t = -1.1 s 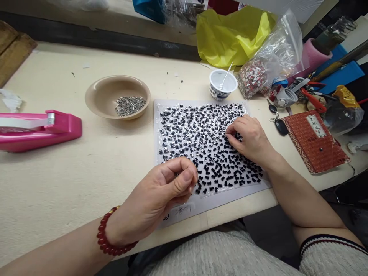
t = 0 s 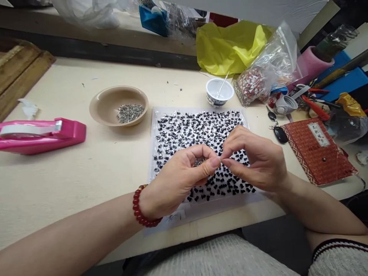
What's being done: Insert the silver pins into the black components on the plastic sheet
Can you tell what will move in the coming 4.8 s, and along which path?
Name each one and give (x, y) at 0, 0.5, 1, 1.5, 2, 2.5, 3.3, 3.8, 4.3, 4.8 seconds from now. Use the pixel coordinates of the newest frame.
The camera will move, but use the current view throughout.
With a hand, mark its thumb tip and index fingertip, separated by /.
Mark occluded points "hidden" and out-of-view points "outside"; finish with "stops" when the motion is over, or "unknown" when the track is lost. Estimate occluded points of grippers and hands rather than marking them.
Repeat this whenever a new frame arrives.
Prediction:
handful of silver pins: (199, 163) (187, 151) (188, 155) (189, 158) (193, 163) (190, 160) (186, 155) (185, 167) (191, 159) (197, 170)
left hand: (227, 157)/(215, 169) (203, 146)/(205, 149) (202, 145)/(198, 162) (211, 154)/(211, 159) (216, 157)/(208, 168) (213, 153)/(216, 167) (204, 145)/(211, 150) (197, 140)/(191, 168) (211, 152)/(203, 168) (224, 174)/(211, 180)
right hand: (222, 161)/(225, 164) (229, 136)/(229, 139) (225, 136)/(227, 139) (226, 136)/(227, 138) (213, 178)/(218, 172) (227, 158)/(228, 162) (225, 142)/(226, 147) (224, 143)/(226, 146) (224, 143)/(225, 145) (220, 178)/(219, 179)

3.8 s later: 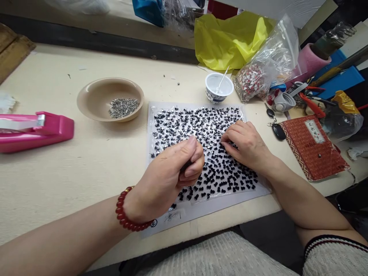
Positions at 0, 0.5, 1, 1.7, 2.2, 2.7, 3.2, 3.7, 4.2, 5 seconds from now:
handful of silver pins: (186, 165) (193, 156) (198, 168) (197, 165) (196, 164) (195, 155) (204, 171) hidden hidden (187, 161)
left hand: (198, 137)/(193, 166) (213, 149)/(205, 165) (227, 171)/(213, 178) (205, 144)/(205, 161) (205, 145)/(209, 156) (214, 153)/(220, 151) (227, 169)/(220, 170) (215, 153)/(217, 169) (199, 143)/(203, 149) (198, 135)/(195, 165)
right hand: (224, 140)/(225, 143) (224, 140)/(225, 142) (223, 176)/(223, 176) (228, 139)/(228, 142) (226, 138)/(227, 142) (229, 142)/(229, 145) (224, 176)/(225, 176) (239, 140)/(241, 140) (236, 131)/(236, 134) (231, 132)/(232, 137)

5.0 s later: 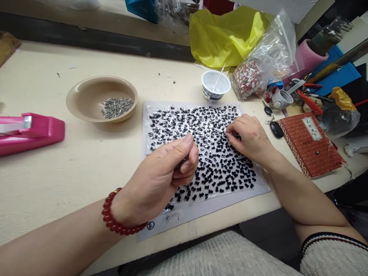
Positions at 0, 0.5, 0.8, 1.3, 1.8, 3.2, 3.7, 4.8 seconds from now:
left hand: (194, 135)/(191, 166) (195, 135)/(192, 166) (194, 136)/(190, 167) (194, 136)/(190, 166) (194, 135)/(191, 166) (187, 136)/(193, 155) (189, 137)/(194, 155) (217, 168)/(207, 174)
right hand: (229, 131)/(230, 135) (229, 132)/(230, 136) (229, 132)/(230, 136) (229, 132)/(230, 136) (230, 132)/(231, 135) (210, 147)/(214, 154) (213, 148)/(218, 152) (219, 157)/(221, 164)

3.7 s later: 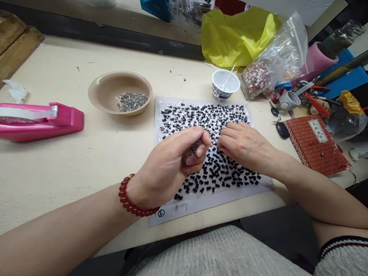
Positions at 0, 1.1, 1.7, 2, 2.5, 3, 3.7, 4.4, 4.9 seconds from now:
handful of silver pins: (193, 150) (201, 157) hidden hidden hidden hidden hidden hidden hidden
red, yellow and blue plastic pouch: (282, 87) (282, 87) (282, 87) (282, 87) (282, 87) (282, 87) (282, 87) (282, 87) (323, 57)
left hand: (202, 131)/(208, 147) (227, 161)/(218, 166) (207, 134)/(219, 144) (211, 135)/(211, 143) (202, 122)/(194, 156) (209, 133)/(205, 151) (196, 120)/(189, 145) (196, 121)/(190, 145) (198, 123)/(191, 148)
right hand: (220, 144)/(226, 148) (230, 150)/(231, 157) (238, 136)/(237, 141) (239, 135)/(238, 139) (236, 137)/(235, 141) (237, 136)/(236, 139) (276, 112)/(274, 115) (283, 88)/(287, 84) (284, 78)/(290, 81)

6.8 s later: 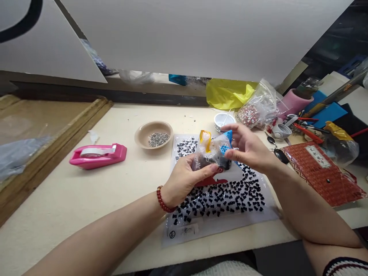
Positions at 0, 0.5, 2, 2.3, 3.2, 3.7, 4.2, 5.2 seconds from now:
red, yellow and blue plastic pouch: (213, 157) (214, 153) (218, 152) (217, 159) (214, 156) (211, 158) (213, 158) (209, 151)
red, yellow and blue plastic pouch: hidden hidden hidden hidden hidden hidden (314, 84) (249, 120)
left hand: (221, 168)/(219, 161) (212, 157)/(213, 152) (212, 162)/(215, 156) (211, 160)/(214, 157) (211, 155)/(210, 162) (210, 157)/(210, 166) (208, 156)/(210, 161) (206, 151)/(208, 148)
right hand: (220, 156)/(220, 135) (217, 162)/(217, 153) (219, 159)/(220, 152) (220, 159)/(221, 156) unknown

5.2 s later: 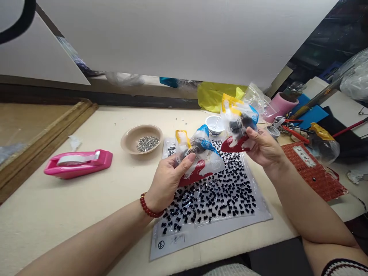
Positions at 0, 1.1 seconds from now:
red, yellow and blue plastic pouch: (197, 156) (193, 163)
red, yellow and blue plastic pouch: (238, 124) (202, 147)
right hand: (244, 129)/(242, 121) (218, 155)/(208, 146)

